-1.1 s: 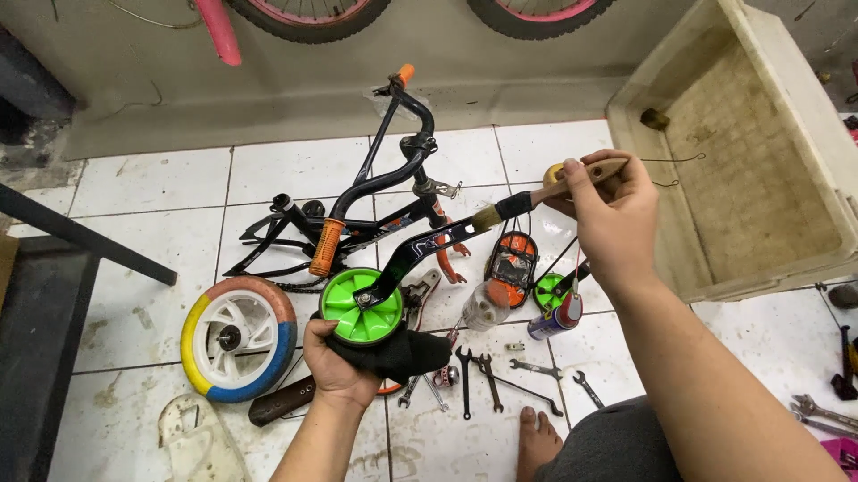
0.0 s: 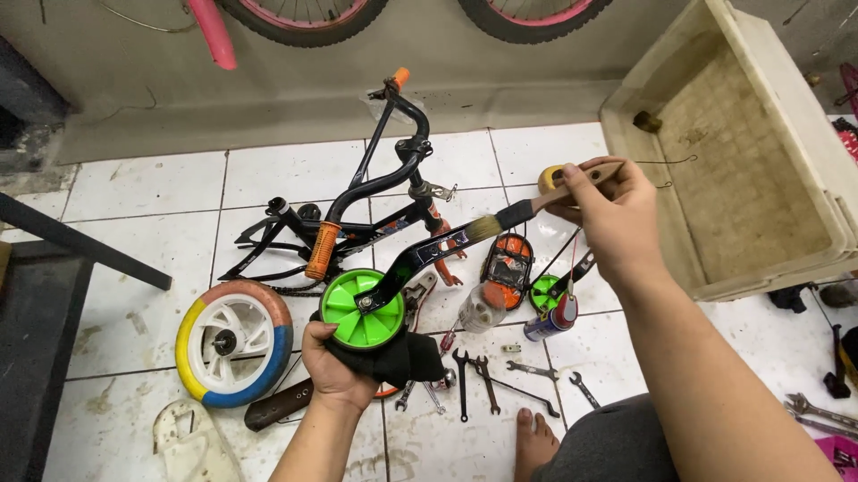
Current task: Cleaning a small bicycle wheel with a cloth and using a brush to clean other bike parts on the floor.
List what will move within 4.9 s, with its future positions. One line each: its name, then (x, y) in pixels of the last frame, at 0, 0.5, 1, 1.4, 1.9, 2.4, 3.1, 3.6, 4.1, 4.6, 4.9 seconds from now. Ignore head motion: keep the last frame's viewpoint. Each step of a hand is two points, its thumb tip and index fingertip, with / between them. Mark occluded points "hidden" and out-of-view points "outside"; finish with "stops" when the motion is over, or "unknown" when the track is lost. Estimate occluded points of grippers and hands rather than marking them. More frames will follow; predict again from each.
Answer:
green training wheel with black bracket: (366, 305) (372, 306) (372, 305) (374, 305) (386, 306) (390, 308) (388, 307) (388, 308) (384, 309) (381, 309) (401, 320)
black cloth: (401, 359) (405, 361) (400, 361) (402, 362) (405, 362) (409, 366) (411, 366) (409, 364) (405, 364) (405, 364) (418, 378)
wooden-handled paintbrush: (539, 202) (534, 212) (560, 183) (539, 204) (503, 222) (448, 265) (439, 266) (442, 266) (493, 230) (518, 216) (510, 233)
left hand: (334, 323)/(356, 294) (339, 322)/(367, 294) (343, 322)/(367, 297) (346, 322)/(371, 295) (369, 323)/(383, 298) (377, 323)/(391, 304) (372, 318)/(389, 300) (382, 317)/(393, 304) (373, 316)/(385, 304) (364, 317)/(378, 300) (387, 325)/(396, 312)
right hand: (568, 167)/(579, 171) (560, 176)/(571, 175) (599, 152)/(610, 155) (560, 170)/(573, 171) (515, 190)/(530, 182) (449, 245)/(461, 235) (441, 252)/(452, 243) (442, 254)/(448, 243) (497, 210)/(506, 204) (529, 183)/(538, 185) (526, 194)/(536, 193)

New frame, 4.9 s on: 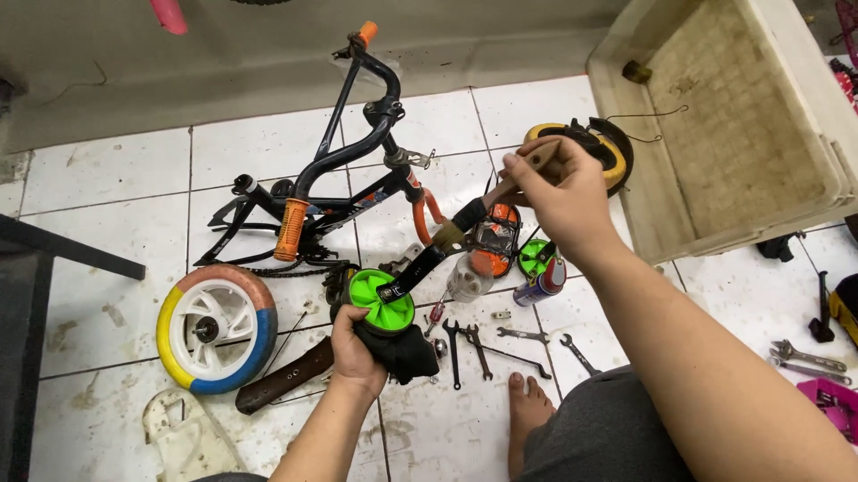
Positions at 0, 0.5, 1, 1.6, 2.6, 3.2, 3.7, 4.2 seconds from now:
green training wheel with black bracket: (383, 296) (403, 300) (400, 300) (389, 304) (404, 298) (427, 276) (435, 265) (434, 264)
black cloth: (405, 353) (413, 355) (414, 355) (404, 361) (414, 351) (409, 294) (418, 283) (418, 283)
wooden-handled paintbrush: (491, 198) (494, 217) (512, 229) (511, 230) (458, 242) (488, 226) (507, 217) (506, 216)
left hand: (369, 302)/(379, 288) (397, 306)/(406, 299) (391, 303)/(399, 298) (381, 309)/(388, 302) (422, 316)/(406, 294) (466, 299)/(414, 241) stops
right hand: (506, 154)/(517, 153) (496, 197)/(499, 184) (515, 204)/(520, 198) (511, 202)/(519, 198) (456, 214)/(461, 208) (486, 201)/(489, 192) (506, 195)/(508, 187) (508, 192)/(510, 187)

